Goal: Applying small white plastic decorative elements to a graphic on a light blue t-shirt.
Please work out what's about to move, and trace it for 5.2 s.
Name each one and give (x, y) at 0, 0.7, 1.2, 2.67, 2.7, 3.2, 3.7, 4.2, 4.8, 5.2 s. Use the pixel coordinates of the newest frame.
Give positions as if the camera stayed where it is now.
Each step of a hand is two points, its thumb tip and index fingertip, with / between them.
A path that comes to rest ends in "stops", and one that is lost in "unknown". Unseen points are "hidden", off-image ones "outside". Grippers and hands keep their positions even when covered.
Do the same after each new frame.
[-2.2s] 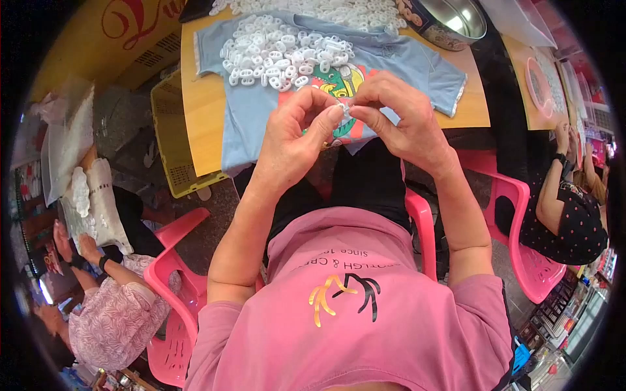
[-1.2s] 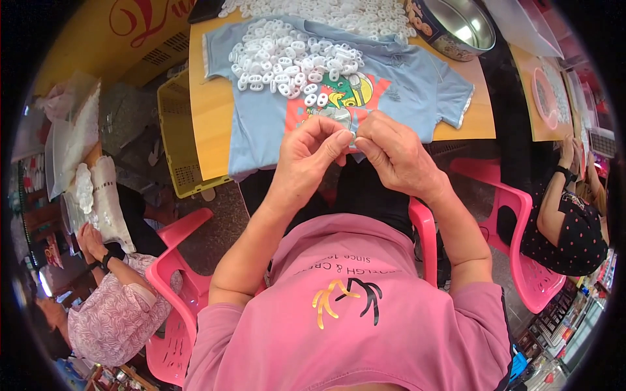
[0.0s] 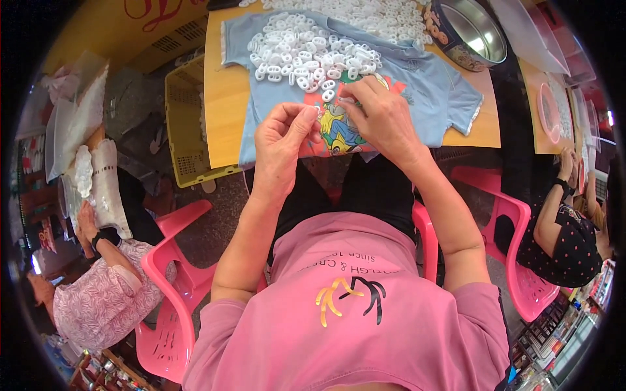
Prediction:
small white plastic insert: (317, 109) (352, 106) (340, 99) (348, 98) (349, 98) (347, 98) (340, 98) hidden hidden hidden
white oval two-hole plastic shell: (350, 97) (364, 98) (367, 98) (357, 95) (358, 95) (355, 95) (346, 95) (349, 104) (343, 109) (252, 87)
left hand: (309, 109)/(312, 113) (346, 107)/(349, 104) (336, 100)/(338, 102) (339, 98)/(340, 101) (340, 98)/(340, 101) (341, 99)/(340, 105) (330, 99)/(336, 104) (329, 96)/(361, 91) (334, 115)/(357, 108) (259, 89)/(261, 75)
right hand: (344, 102)/(349, 92) (373, 99)/(360, 93) (377, 98)/(367, 90) (366, 99)/(362, 88) (366, 99)/(361, 89) (362, 105)/(360, 89) (355, 100)/(348, 88) (362, 104)/(366, 69) (355, 116)/(366, 71) (363, 111)/(355, 93)

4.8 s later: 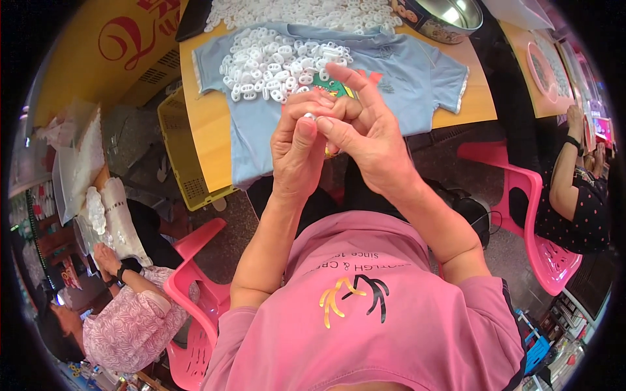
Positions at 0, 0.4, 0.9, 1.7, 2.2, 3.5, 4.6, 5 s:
white oval two-hole plastic shell: (309, 117) (223, 114) hidden hidden hidden hidden hidden hidden
small white plastic insert: hidden hidden hidden (343, 116) (344, 128) (337, 108) (334, 109) (336, 103)
left hand: (302, 126)/(326, 112) (230, 115)/(230, 101) (167, 147)/(148, 143) (341, 121)/(340, 108) (338, 129)/(340, 125) (332, 111)/(334, 109) (333, 113)/(333, 113) (333, 107)/(332, 108)
right hand: (323, 122)/(330, 72) (336, 113)/(325, 96) (363, 56)/(364, 50) (353, 119)/(352, 112) (396, 98)/(399, 91) (358, 96)/(348, 93) (345, 106)/(340, 106) (352, 98)/(343, 101)

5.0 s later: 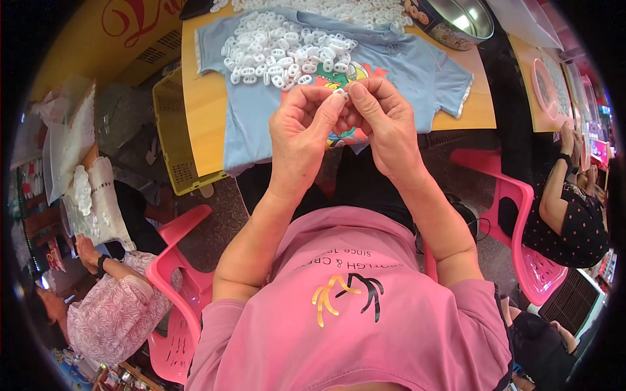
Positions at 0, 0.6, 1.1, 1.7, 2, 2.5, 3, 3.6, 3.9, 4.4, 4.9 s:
small white plastic insert: (341, 93) (340, 93) (333, 88) (334, 100) (334, 101) (337, 107) (312, 96) (320, 90) (325, 89) stops
white oval two-hole plastic shell: (341, 67) (341, 67) (341, 67) (341, 67) (341, 67) (341, 67) (340, 71) (338, 77) (338, 81) (331, 85) (330, 89)
left hand: (338, 97)/(336, 97) (340, 97)/(337, 99) (330, 92)/(329, 93) (335, 103)/(333, 105) (331, 104)/(330, 105) (336, 113)/(333, 114) (311, 99)/(310, 102) (319, 94)/(318, 95) (324, 93)/(323, 95) stops
right hand: (358, 90)/(348, 92) (354, 89)/(346, 89) (353, 85)/(343, 85) (341, 101)/(343, 99) (346, 101)/(348, 97) (343, 107)/(340, 110) (344, 70)/(343, 59) (349, 76)/(340, 70) (348, 80)/(337, 72) (342, 88)/(336, 74) (342, 91)/(334, 80)

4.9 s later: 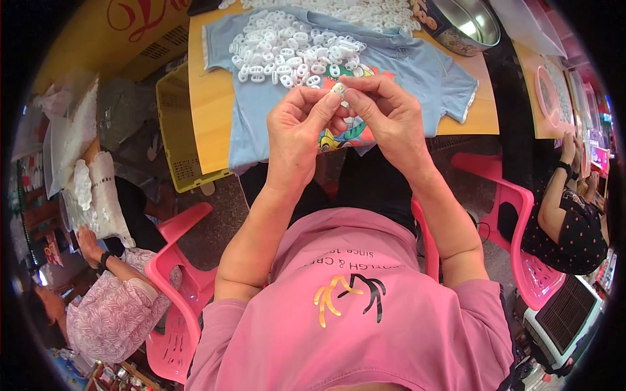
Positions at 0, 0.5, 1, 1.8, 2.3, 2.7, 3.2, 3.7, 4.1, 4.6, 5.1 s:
white oval two-hole plastic shell: (339, 91) (314, 122) (282, 134) hidden hidden hidden hidden hidden hidden hidden hidden
small white plastic insert: hidden hidden hidden hidden (349, 109) (350, 113) (355, 111) (369, 106) (354, 110) (342, 107) (338, 106)
left hand: (335, 94)/(335, 97) (310, 119)/(343, 105) (282, 141)/(311, 126) (184, 117)/(158, 109) (339, 100)/(346, 88) (349, 118)/(350, 112) (350, 117)/(352, 109) (361, 120)/(366, 105) (348, 122)/(350, 112) (339, 113)/(335, 107) (338, 108)/(333, 103)
right hand: (351, 94)/(344, 83) (334, 113)/(327, 71) (297, 137)/(293, 85) (355, 71)/(358, 60) (360, 107)/(345, 79) (357, 115)/(360, 84) (362, 119)/(365, 114) (371, 116)/(369, 117) (386, 89)/(388, 88) (387, 64)/(390, 62) (396, 62)/(390, 49)

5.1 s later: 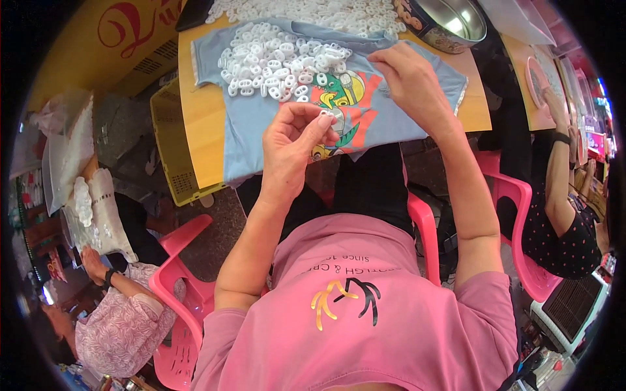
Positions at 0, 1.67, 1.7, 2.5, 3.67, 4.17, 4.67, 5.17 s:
small white plastic insert: (327, 114) (339, 115) (339, 115) (339, 114) (337, 108) (339, 105) (341, 111) (339, 110)
left hand: (326, 117)/(321, 112) (341, 120)/(336, 115) (341, 120)/(336, 114) (341, 121)/(334, 115) (336, 114)/(337, 107) (337, 113)/(336, 108) stops
right hand: (382, 66)/(376, 53) (349, 107)/(350, 113) (349, 107)/(350, 113) (348, 106)/(347, 111) (349, 101)/(343, 108) (349, 98)/(346, 111) (354, 111)/(358, 107) (353, 108)/(351, 108)

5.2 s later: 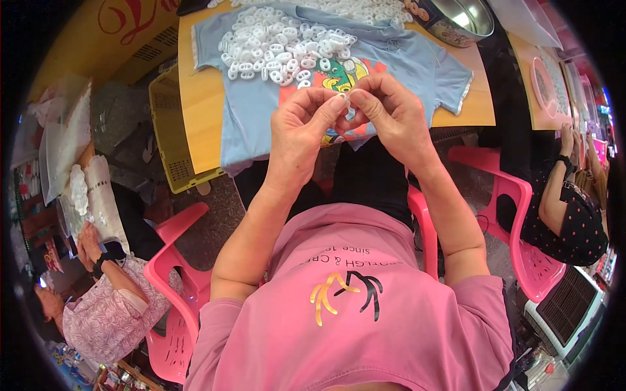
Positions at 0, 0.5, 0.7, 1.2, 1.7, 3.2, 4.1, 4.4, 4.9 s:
small white plastic insert: (343, 96) (343, 103) (342, 100) (343, 103) (343, 100) (328, 106) (327, 97) (330, 95) (300, 91)
left hand: (340, 99)/(341, 98) (341, 106)/(341, 106) (340, 104)/(339, 102) (340, 106)/(340, 107) (340, 105)/(339, 105) (325, 109)/(324, 107) (325, 101)/(325, 101) (331, 100)/(330, 101) (300, 97)/(302, 97)
right hand: (357, 94)/(355, 95) (351, 104)/(356, 100) (352, 100)/(352, 100) (357, 102)/(362, 96) (352, 102)/(353, 108) (337, 108)/(345, 104) (334, 95)/(344, 92) (336, 95)/(339, 97) (330, 70)/(337, 68)

